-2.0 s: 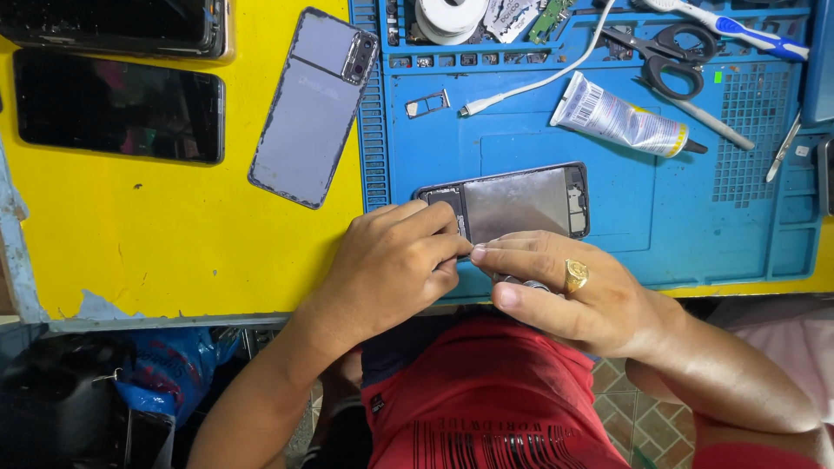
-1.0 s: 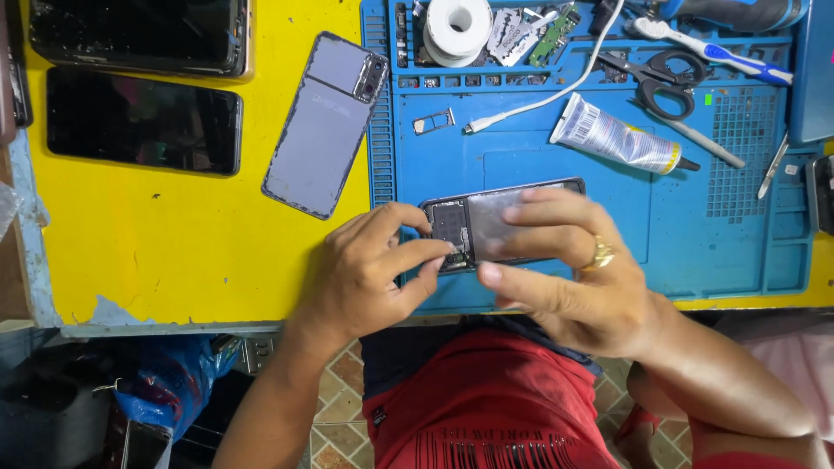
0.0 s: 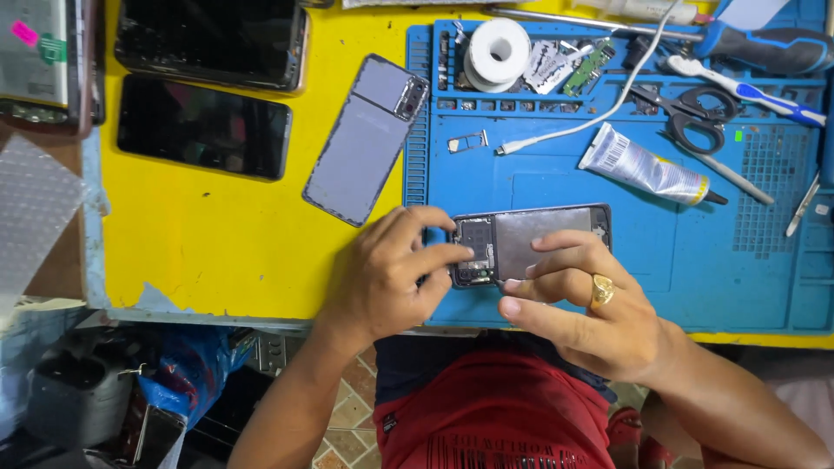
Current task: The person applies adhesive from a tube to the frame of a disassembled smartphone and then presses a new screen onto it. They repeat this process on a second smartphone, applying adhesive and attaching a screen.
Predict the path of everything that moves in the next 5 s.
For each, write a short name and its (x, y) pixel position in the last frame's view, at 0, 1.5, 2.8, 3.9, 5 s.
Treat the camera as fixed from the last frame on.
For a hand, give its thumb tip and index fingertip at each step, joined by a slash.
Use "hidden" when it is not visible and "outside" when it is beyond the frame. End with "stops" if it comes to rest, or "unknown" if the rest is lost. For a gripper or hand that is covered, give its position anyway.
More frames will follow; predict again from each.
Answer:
smartphone body: (529, 245) (546, 256) (546, 256) (546, 256) (532, 240)
lavender phone back cover: (365, 139) (369, 154) (549, 405) (529, 398) (533, 239)
silver adhesive tube: (644, 169) (774, 114) (798, 134) stops
left hand: (438, 256)/(468, 254) (366, 114)/(362, 81) (492, 369)/(494, 377) (457, 352)/(446, 340) (449, 253)/(459, 247)
right hand: (523, 314)/(507, 302) (773, 172)/(799, 147) (622, 447)/(516, 380) (601, 436)/(511, 389) (564, 283)/(539, 241)

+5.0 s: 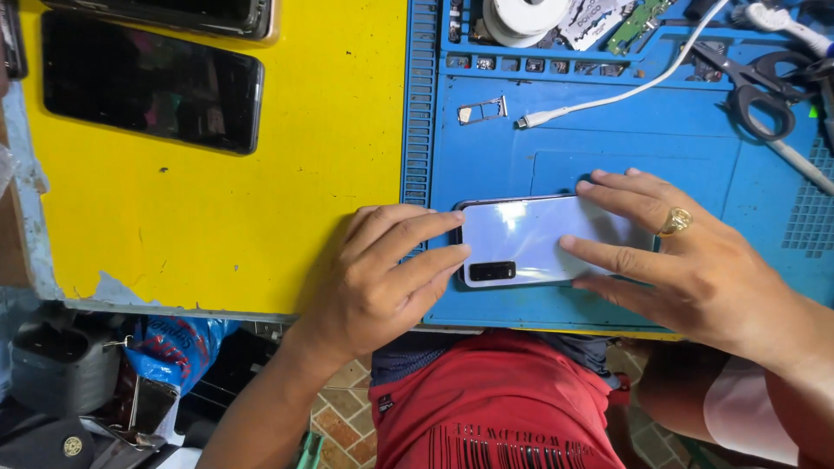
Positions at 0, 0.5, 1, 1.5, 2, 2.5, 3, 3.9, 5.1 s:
smartphone body: (554, 240) (547, 233) (544, 230) (553, 231) (567, 230) (571, 229) (568, 231) (589, 224) (569, 256)
lavender phone back cover: (558, 241) (547, 234) (544, 231) (553, 232) (567, 230) (570, 230) (567, 232) (588, 225) (568, 256)
left hand: (453, 252)/(467, 248) (452, 246)/(459, 247) (473, 272)/(460, 245) (490, 272)/(484, 240) (568, 260)/(570, 245) (564, 258)/(591, 233) (593, 256)/(610, 235) (598, 255)/(616, 233) (533, 290)/(544, 230)
right hand: (586, 288)/(563, 242) (576, 285)/(554, 237) (574, 279)/(554, 231) (631, 248)/(616, 221) (668, 278)/(650, 258) (664, 284)/(649, 269) (649, 290)/(647, 269) (673, 232)/(661, 198) (627, 282)/(637, 214)

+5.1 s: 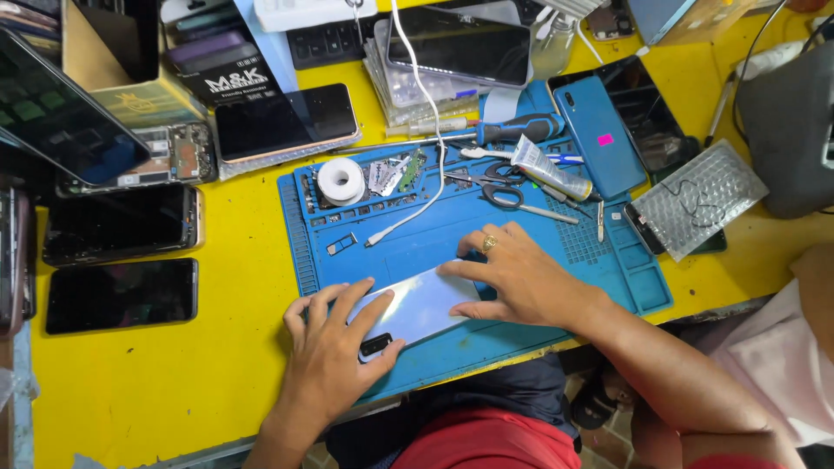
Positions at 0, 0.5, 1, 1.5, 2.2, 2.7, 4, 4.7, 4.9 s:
smartphone body: (410, 311) (416, 311) (409, 309) (408, 309) (411, 305) (417, 304) (423, 322) (389, 224) (367, 220)
black phone screen panel: hidden hidden hidden hidden hidden hidden (423, 322) (389, 224) (367, 220)
left hand: (400, 344)/(390, 300) (408, 340)/(396, 293) (348, 358)/(350, 326) (354, 339)/(345, 304) (381, 284)/(377, 287) (408, 335)/(373, 296) (414, 320)/(420, 326) (371, 191)/(391, 196) (354, 176)/(396, 177)
right hand: (452, 315)/(440, 271) (446, 316)/(437, 272) (450, 312)/(438, 271) (448, 316)/(433, 270) (446, 312)/(431, 264) (448, 309)/(434, 260) (448, 325)/(416, 301) (398, 235)/(398, 213) (436, 195)/(413, 204)

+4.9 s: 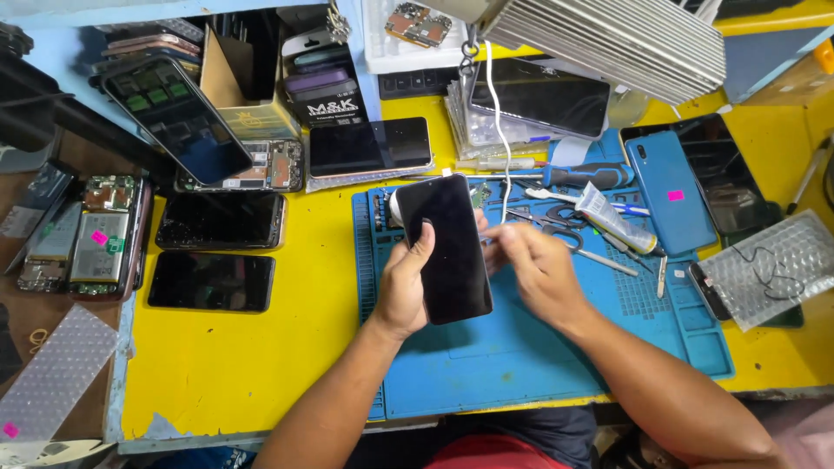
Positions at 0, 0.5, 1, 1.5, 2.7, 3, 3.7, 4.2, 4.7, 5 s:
smartphone body: (444, 249) (456, 269) (481, 290) (487, 302) (437, 258) (436, 259) (437, 255) (434, 252) (436, 253) (460, 267)
black phone screen panel: (444, 249) (456, 269) (481, 290) (487, 302) (437, 258) (436, 259) (437, 255) (434, 252) (436, 253) (460, 267)
left hand: (440, 209)/(474, 214) (434, 220)/(485, 235) (495, 293)/(510, 274) (495, 289)/(508, 269) (443, 239)/(443, 226) (444, 242)/(443, 219) (417, 227)/(438, 205) (388, 223)/(436, 201) (388, 226)/(441, 209) (405, 231)/(462, 218)
right hand: (505, 232)/(481, 236) (481, 261)/(485, 197) (486, 279)/(491, 249) (484, 272)/(498, 243) (476, 274)/(478, 258) (477, 274)/(477, 257) (478, 271)/(478, 253) (477, 273)/(476, 249) (439, 318)/(453, 226) (474, 265)/(480, 212)

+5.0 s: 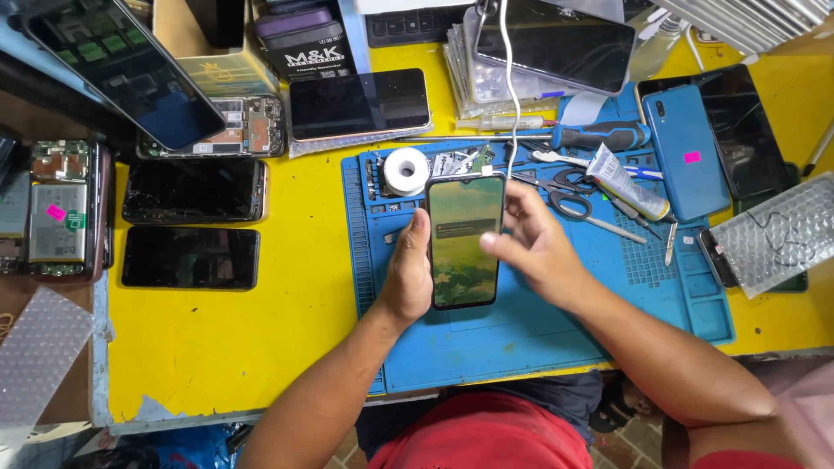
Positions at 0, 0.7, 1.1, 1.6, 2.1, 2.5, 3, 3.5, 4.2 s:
smartphone body: (465, 242) (431, 226) (427, 223) (456, 300) (488, 224) (467, 226) (441, 252) (506, 299) (502, 318)
black phone screen panel: (465, 242) (430, 227) (426, 223) (454, 298) (489, 221) (467, 223) (445, 252) (558, 292) (551, 305)
left hand: (405, 205)/(468, 189) (378, 204)/(420, 163) (384, 191)/(438, 164) (475, 230)/(498, 234) (422, 227)/(459, 180) (523, 289)/(469, 223) (485, 298)/(451, 243) (520, 356)/(475, 262) (438, 330)/(440, 292)
right hand: (480, 239)/(485, 180) (482, 248)/(479, 222) (485, 243)/(478, 221) (497, 325)/(479, 287) (511, 285)/(517, 212) (478, 288)/(477, 218) (479, 314)/(468, 233) (579, 340)/(564, 257) (569, 339)/(544, 272)

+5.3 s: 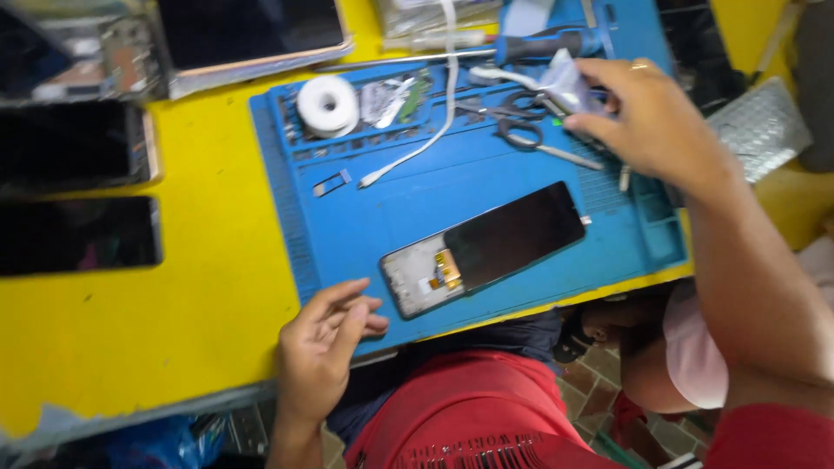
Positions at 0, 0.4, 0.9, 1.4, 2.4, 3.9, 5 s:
silver adhesive tube: (573, 86) (634, 179) (492, 330) (483, 272) (489, 246) (450, 278) (585, 275)
black adhesive tube cap: hidden hidden hidden (421, 296) (367, 225) stops
left hand: (365, 309)/(368, 285) (360, 331)/(371, 319) (412, 345)/(408, 353) (406, 281)/(389, 311) (392, 263)/(401, 253) (392, 303)/(346, 297) (378, 247)/(366, 270)
right hand: (571, 127)/(568, 74) (602, 189)/(646, 160) (462, 350)/(455, 315) (460, 285)/(454, 256) (472, 254)/(462, 233) (424, 282)/(419, 251) (554, 277)/(567, 253)

